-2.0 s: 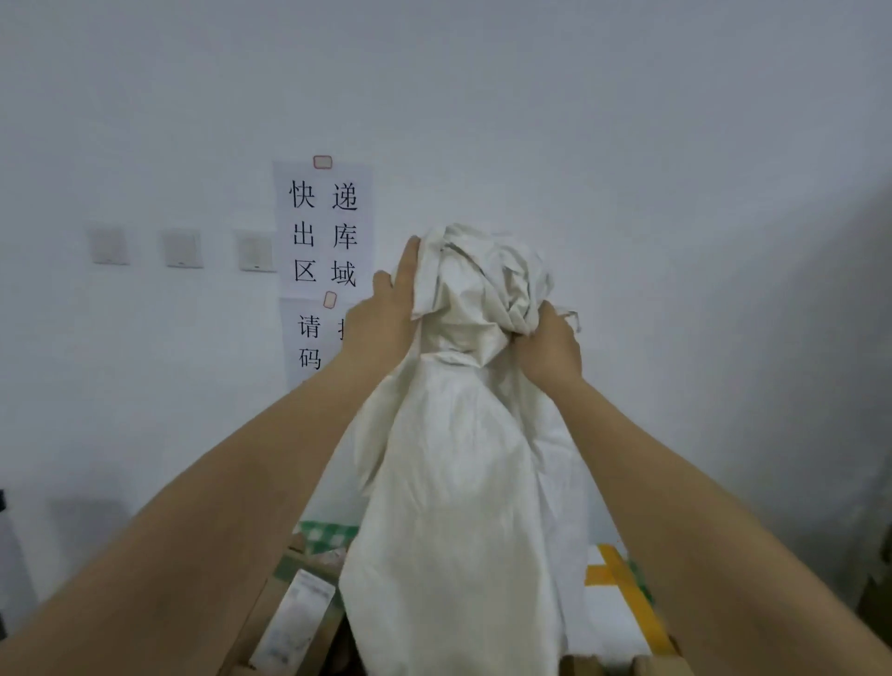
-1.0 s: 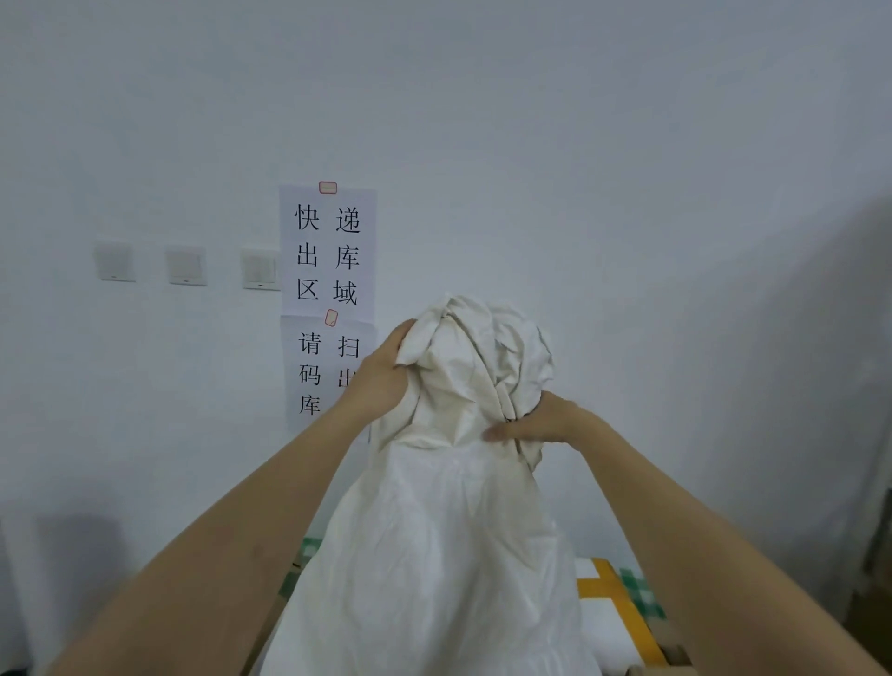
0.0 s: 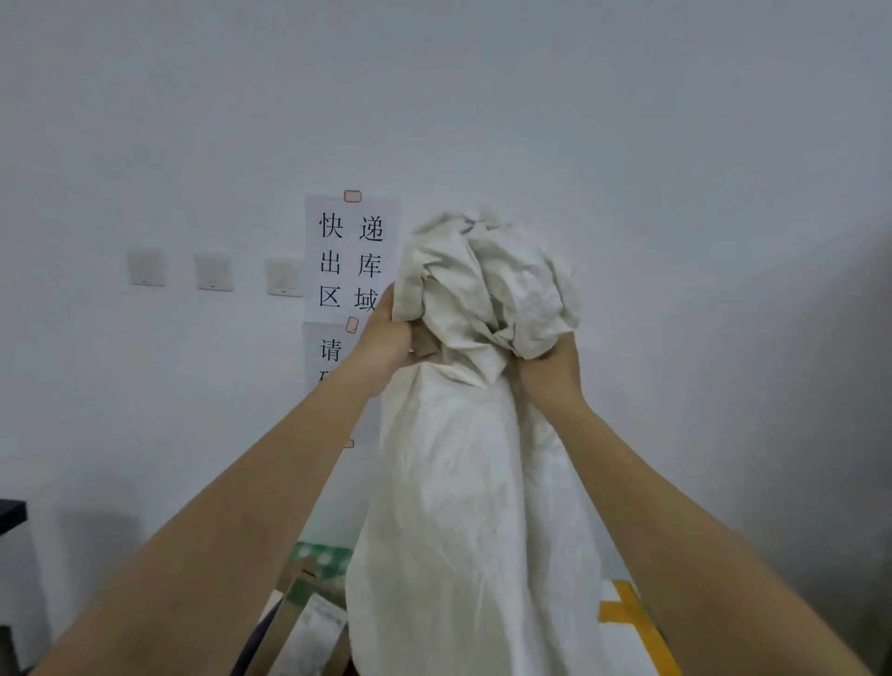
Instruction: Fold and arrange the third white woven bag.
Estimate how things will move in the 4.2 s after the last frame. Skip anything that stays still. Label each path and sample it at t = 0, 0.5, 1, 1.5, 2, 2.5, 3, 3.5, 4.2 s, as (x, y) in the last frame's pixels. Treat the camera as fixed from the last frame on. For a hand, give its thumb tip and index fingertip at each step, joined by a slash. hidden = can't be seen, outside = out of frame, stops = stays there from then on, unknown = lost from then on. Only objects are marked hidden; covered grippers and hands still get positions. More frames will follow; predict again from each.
white woven bag with red and blue print: (477, 439) (475, 441) (459, 479) (456, 494) (452, 522) (429, 523) (448, 430) (454, 469) (447, 499)
left hand: (413, 317)/(424, 295) (400, 344)/(426, 296) (425, 373)/(371, 318) (515, 380)/(435, 298) (442, 377)/(421, 326) (419, 376)/(399, 325) (393, 307)/(378, 242) (386, 372)/(386, 321) (470, 398)/(403, 336)
right hand: (521, 340)/(519, 336) (521, 331)/(550, 323) (511, 410)/(526, 386) (481, 425)/(478, 419) (508, 420)/(495, 411) (492, 446)/(509, 407) (527, 303)/(512, 295) (520, 375)/(507, 378) (484, 366)/(454, 360)

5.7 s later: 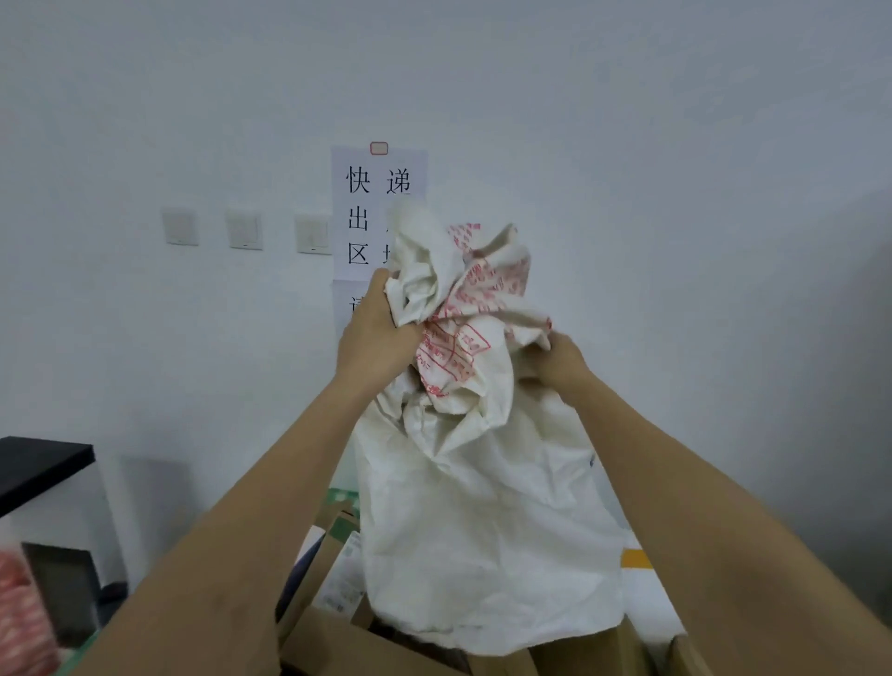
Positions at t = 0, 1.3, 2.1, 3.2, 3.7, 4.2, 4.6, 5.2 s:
white woven bag with red and blue print: (477, 439) (481, 373) (488, 367) (493, 346) (495, 318) (512, 342) (509, 357) (493, 501)
left hand: (413, 315)/(404, 297) (394, 274)/(396, 217) (371, 260)/(368, 223) (472, 193)/(416, 191) (418, 173)/(426, 183) (451, 290)/(407, 252) (434, 352)/(408, 322) (431, 513)/(378, 448)
right hand: (525, 355)/(522, 347) (564, 315)/(555, 277) (532, 333)/(603, 242) (485, 269)/(493, 248) (543, 232)/(552, 214) (568, 224)/(586, 209) (548, 256)/(561, 245) (511, 475)/(521, 473)

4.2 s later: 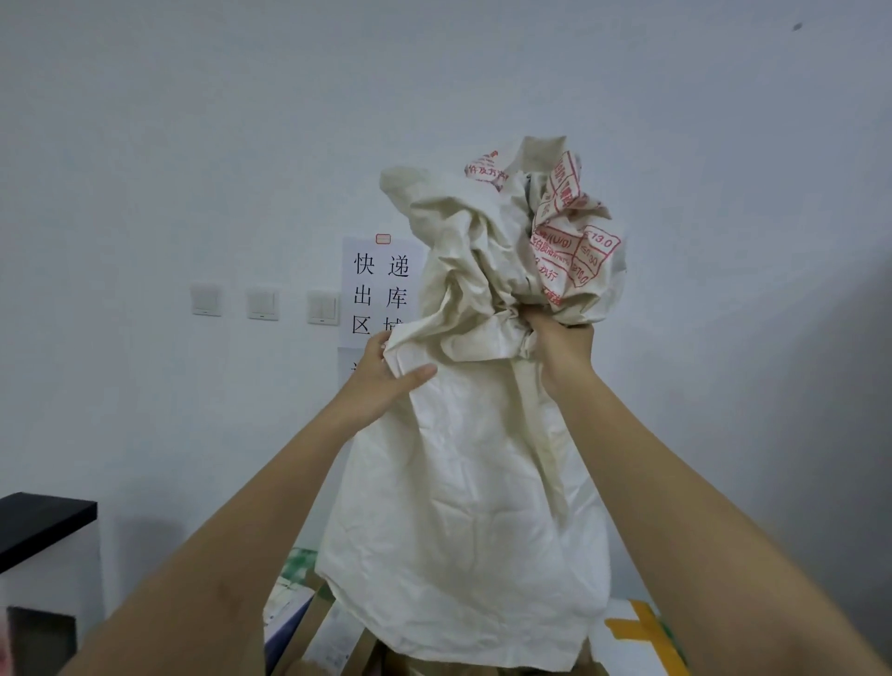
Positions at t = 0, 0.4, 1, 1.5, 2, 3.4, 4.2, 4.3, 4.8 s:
white woven bag with red and blue print: (481, 404) (479, 418) (469, 550) (469, 620) (459, 621) (457, 637) (451, 444) (453, 429) (438, 451)
left hand: (430, 362)/(398, 331) (417, 412)/(397, 387) (411, 555)/(368, 498) (469, 606)/(468, 516) (442, 564)/(438, 543) (444, 619)/(450, 622) (388, 407)/(345, 393) (375, 391)/(343, 383) (322, 417)/(295, 407)
right hand: (523, 312)/(535, 301) (508, 336)/(517, 328) (484, 524)/(496, 526) (482, 611)/(495, 610) (515, 630)/(545, 613) (467, 638)/(511, 602) (496, 405)/(517, 412) (499, 394)/(518, 400) (490, 391)/(518, 402)

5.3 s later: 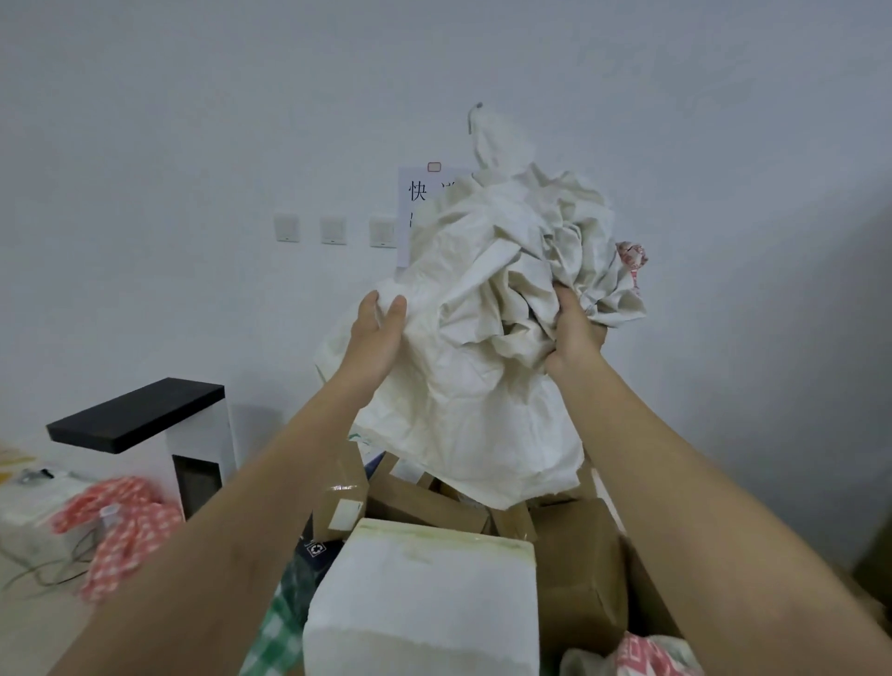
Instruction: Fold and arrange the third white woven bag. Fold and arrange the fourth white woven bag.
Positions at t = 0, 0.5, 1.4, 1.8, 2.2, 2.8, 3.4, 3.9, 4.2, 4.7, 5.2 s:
white woven bag with red and blue print: (485, 328) (575, 325) (734, 348) (662, 430) (645, 440) (649, 451) stops
frayed white woven bag with red and green print: (634, 658) (634, 658) (634, 658) (634, 658) (634, 658) outside outside outside outside outside outside
left hand: (397, 292)/(372, 287) (524, 294)/(489, 273) (716, 347)/(696, 307) (630, 398)/(594, 384) (651, 454)/(635, 426) outside outside outside outside outside outside
right hand: (546, 280)/(566, 294) (670, 268)/(681, 276) (861, 324)/(890, 299) (756, 396)/(751, 416) (728, 471)/(721, 444) outside outside outside outside outside outside

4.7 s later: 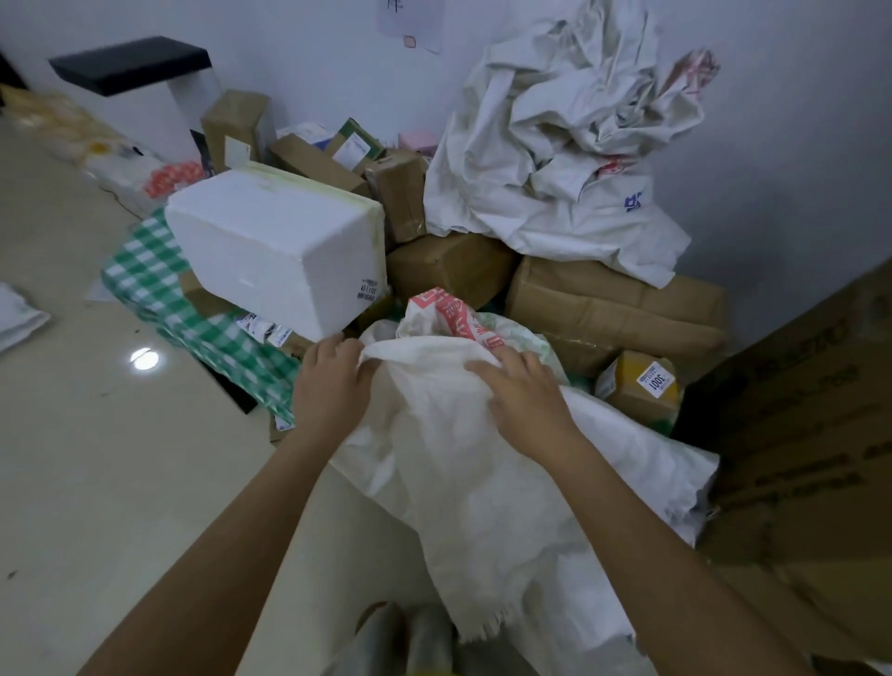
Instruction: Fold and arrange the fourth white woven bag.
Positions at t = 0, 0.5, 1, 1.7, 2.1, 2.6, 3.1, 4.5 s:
frayed white woven bag with red and green print: (495, 467) (530, 495) (518, 496) (464, 453) (469, 478) (438, 539) (418, 558) (463, 473)
left hand: (370, 355)/(357, 346) (422, 439)/(387, 376) (369, 393)/(335, 384) (327, 418)/(320, 412) (428, 348)/(407, 359) (378, 406)/(389, 385) (423, 358)/(410, 302) (343, 386)/(344, 390)
right hand: (487, 394)/(466, 352) (495, 380)/(477, 356) (436, 433)/(446, 457) (421, 373)/(431, 333) (413, 401)/(403, 393) (495, 350)/(483, 332) (469, 297)/(438, 292) (441, 371)/(477, 298)

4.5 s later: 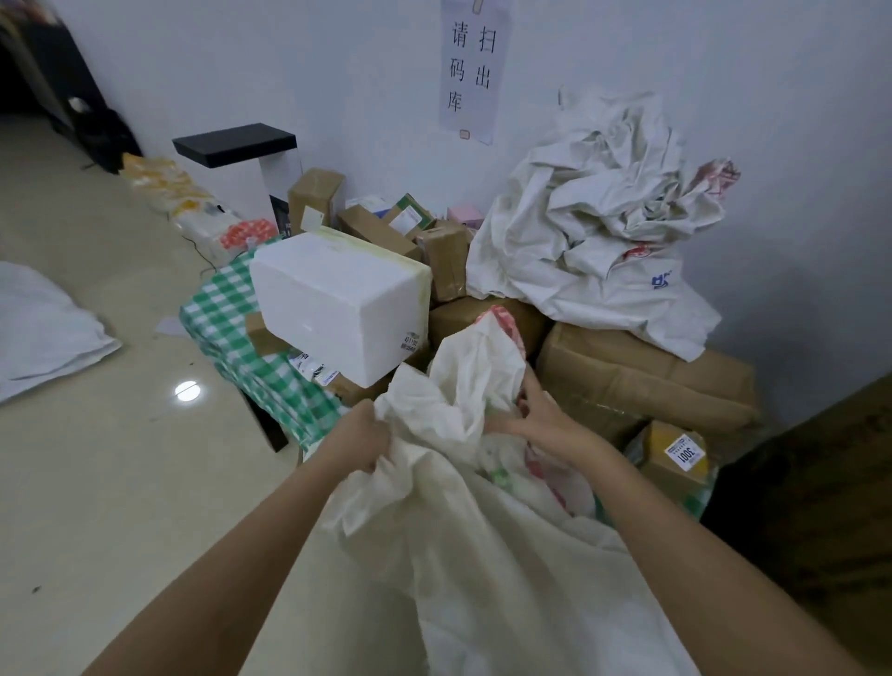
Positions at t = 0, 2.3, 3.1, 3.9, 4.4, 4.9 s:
frayed white woven bag with red and green print: (488, 509) (516, 441) (523, 455) (514, 506) (513, 430) (513, 430)
left hand: (381, 425)/(382, 430) (426, 338)/(428, 330) (449, 392)/(465, 356) (513, 390)/(512, 383) (576, 199)/(544, 182) (556, 187)/(554, 161)
right hand: (473, 418)/(509, 356) (512, 392)/(505, 338) (505, 467)/(514, 358) (538, 386)/(535, 370) (606, 218)/(614, 209) (579, 255)/(591, 157)

